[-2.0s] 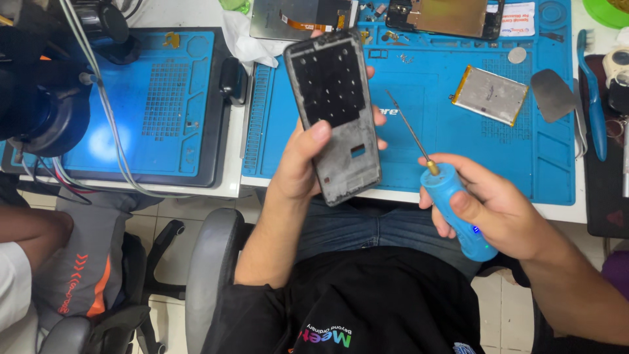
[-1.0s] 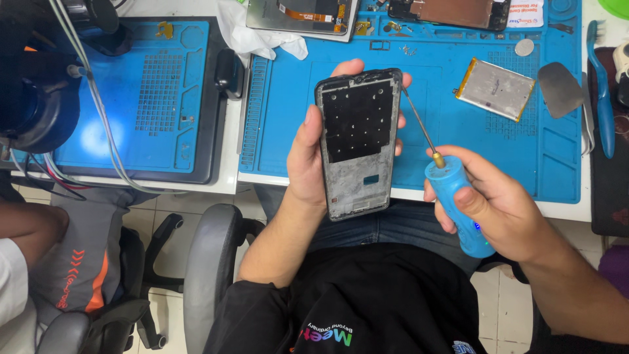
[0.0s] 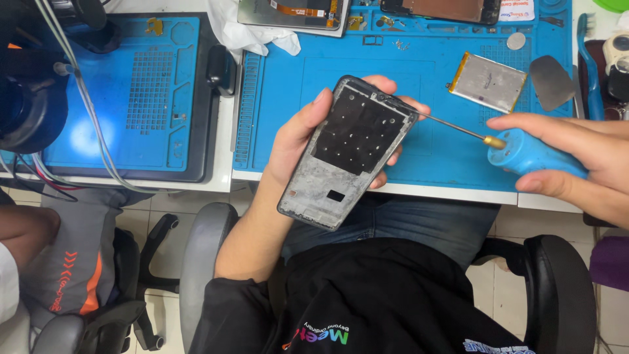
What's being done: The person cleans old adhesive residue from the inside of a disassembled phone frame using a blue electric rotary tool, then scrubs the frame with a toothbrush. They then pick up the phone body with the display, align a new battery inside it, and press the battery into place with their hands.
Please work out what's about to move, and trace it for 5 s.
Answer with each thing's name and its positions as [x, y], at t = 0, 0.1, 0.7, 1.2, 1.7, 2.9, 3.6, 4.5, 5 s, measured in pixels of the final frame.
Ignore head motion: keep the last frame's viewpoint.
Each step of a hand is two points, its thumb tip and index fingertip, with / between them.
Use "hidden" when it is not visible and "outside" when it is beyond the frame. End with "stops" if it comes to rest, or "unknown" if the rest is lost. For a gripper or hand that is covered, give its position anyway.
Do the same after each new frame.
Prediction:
gray and black phone frame: [347, 152] [347, 153] [348, 150] [320, 129] [315, 128] [317, 127] [318, 129] [329, 135] [336, 151]
blue electric rotary tool: [533, 157] [535, 155] [524, 154] [502, 125] [515, 98] [495, 83] [493, 84] [482, 141] [471, 212]
left hand: [323, 86]/[386, 89] [323, 87]/[386, 89] [325, 85]/[386, 84] [286, 68]/[335, 49] [278, 70]/[326, 51] [277, 73]/[325, 49] [277, 75]/[326, 52] [287, 77]/[342, 59] [299, 93]/[353, 87]
right hand: [515, 185]/[496, 126] [518, 183]/[498, 124] [509, 182]/[488, 123] outside/[496, 66] [562, 104]/[529, 35] [490, 123]/[529, 4] [489, 123]/[530, 7] [505, 122]/[467, 74] [474, 204]/[439, 167]

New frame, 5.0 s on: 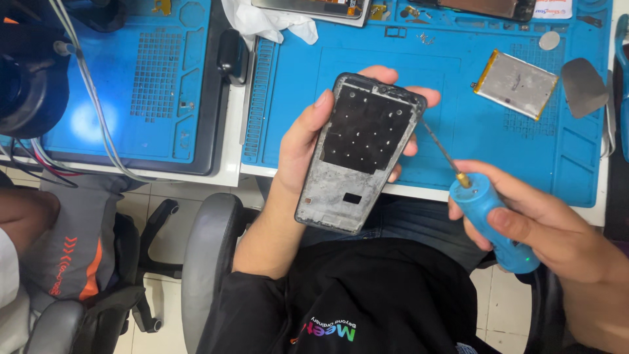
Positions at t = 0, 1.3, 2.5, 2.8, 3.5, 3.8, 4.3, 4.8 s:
gray and black phone frame: [358, 153] [370, 155] [375, 152] [375, 152] [381, 147] [381, 147] [390, 153] [390, 153]
blue electric rotary tool: [490, 221] [483, 209] [485, 203] [485, 203] [494, 193] [493, 185] [480, 181] [462, 187]
left hand: [321, 90]/[381, 86] [340, 92]/[396, 92] [347, 92]/[411, 95] [346, 92]/[411, 95] [377, 103]/[373, 75] [371, 105]/[363, 66] [419, 134]/[432, 120] [388, 125]/[395, 119]
right hand: [495, 214]/[458, 171] [490, 203]/[447, 162] [492, 200]/[452, 156] [491, 200]/[453, 155] [492, 191]/[468, 151] [482, 179]/[464, 142] [460, 184]/[444, 149] [445, 189]/[424, 155]

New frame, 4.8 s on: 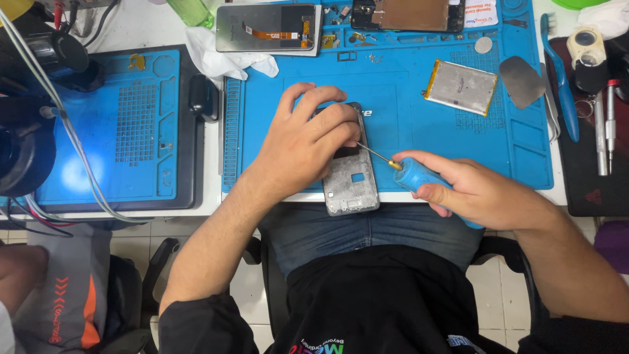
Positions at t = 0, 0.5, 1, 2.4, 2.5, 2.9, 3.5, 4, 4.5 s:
gray and black phone frame: [350, 165] [350, 165] [350, 165] [350, 165] [350, 165] [352, 161] [339, 169] [331, 169] [329, 171]
blue electric rotary tool: [429, 185] [427, 185] [425, 181] [458, 174] [460, 175] [442, 185] [454, 219] [450, 226] [449, 225]
left hand: [348, 138]/[352, 132] [341, 128]/[339, 124] [321, 120]/[325, 120] [292, 110]/[296, 90] [303, 107]/[292, 87] [359, 145]/[311, 89] [349, 137]/[364, 109] [357, 142]/[365, 126] [358, 144]/[366, 131]
right hand: [413, 190]/[392, 160] [415, 187]/[393, 159] [416, 184]/[392, 157] [442, 166]/[420, 139] [442, 164]/[421, 139] [428, 159]/[403, 141] [466, 201]/[420, 178] [457, 218]/[419, 188] [456, 218]/[419, 184]

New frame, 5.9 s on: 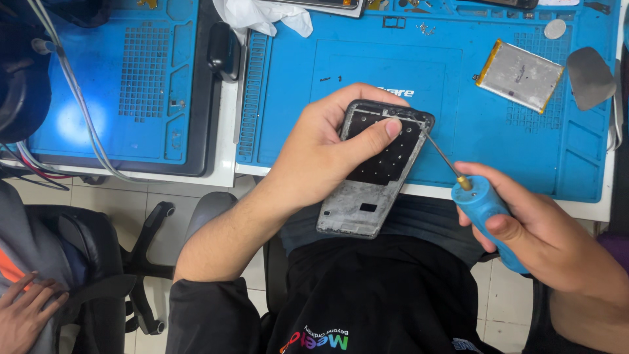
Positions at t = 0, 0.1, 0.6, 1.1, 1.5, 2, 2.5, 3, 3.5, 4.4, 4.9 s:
gray and black phone frame: [375, 169] [376, 169] [378, 166] [376, 178] [374, 225] [410, 150] [345, 126] [320, 120] [320, 116] [364, 91] [410, 118]
blue electric rotary tool: [488, 219] [486, 220] [485, 219] [487, 216] [461, 187] [519, 171] [541, 205] [496, 230] [504, 222] [499, 211] [509, 209]
left hand: [396, 127]/[405, 112] [395, 125]/[404, 110] [394, 123]/[401, 106] [407, 142]/[416, 127] [425, 201]/[420, 171] [453, 222]/[467, 115] [395, 186]/[400, 84] [372, 158]/[367, 59] [369, 157]/[371, 62] [300, 72]/[417, 87] [338, 71]/[452, 87]
right hand: [488, 220]/[459, 172] [486, 220]/[456, 173] [487, 217]/[453, 170] [485, 222]/[453, 171] [439, 204]/[427, 150] [507, 162]/[507, 101] [597, 180]/[505, 137] [509, 225]/[454, 181] [517, 218]/[466, 170] [499, 212]/[464, 165] [518, 208]/[477, 158]

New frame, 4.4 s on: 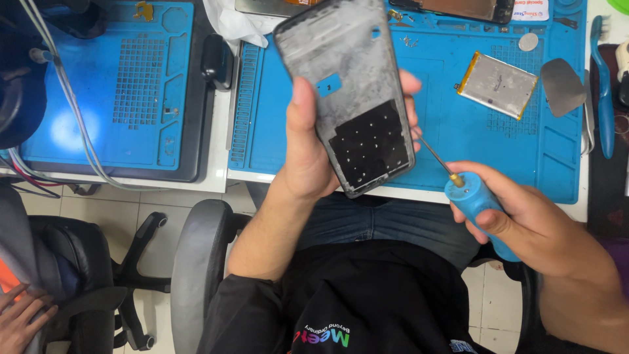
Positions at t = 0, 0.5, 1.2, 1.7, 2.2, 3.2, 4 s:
gray and black phone frame: [349, 98] [393, 123] [405, 139] [400, 145] [367, 111] [386, 99] [399, 144]
blue electric rotary tool: [482, 212] [489, 211] [495, 209] [511, 211] [480, 216] [549, 167] [509, 170]
left hand: [289, 81]/[399, 94] [325, 80]/[432, 95] [351, 84]/[440, 111] [348, 82]/[445, 122] [298, 61]/[415, 80] [351, 35]/[398, 64] [429, 100]/[446, 52]
right hand: [481, 213]/[448, 170] [498, 208]/[460, 162] [507, 207]/[470, 161] [516, 210]/[483, 158] [480, 218]/[450, 172] [541, 168]/[548, 113] [500, 186]/[494, 133]

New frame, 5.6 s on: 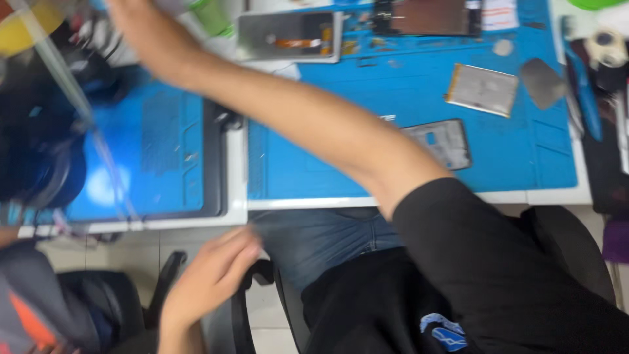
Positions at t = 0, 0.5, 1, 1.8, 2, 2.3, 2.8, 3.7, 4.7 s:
gray and black phone frame: [432, 146] [432, 146] [432, 146] [432, 146] [432, 146] [432, 146] [432, 146] [383, 142] [412, 175]
blue toothbrush: [584, 84] [584, 84] [561, 26] [527, 71] [518, 56] [518, 63] [501, 99] [528, 167] [482, 199]
silver battery with yellow edges: [482, 90] [482, 90] [482, 90] [482, 90] [479, 94] [482, 98] [532, 78] stops
left hand: [259, 244]/[257, 243] [234, 183]/[232, 175] [216, 180]/[212, 176] [220, 147]/[216, 145] [229, 149]/[224, 147] [246, 154]/[241, 151] [391, 210]/[387, 142] [325, 106]/[390, 83] [367, 124]/[432, 125]

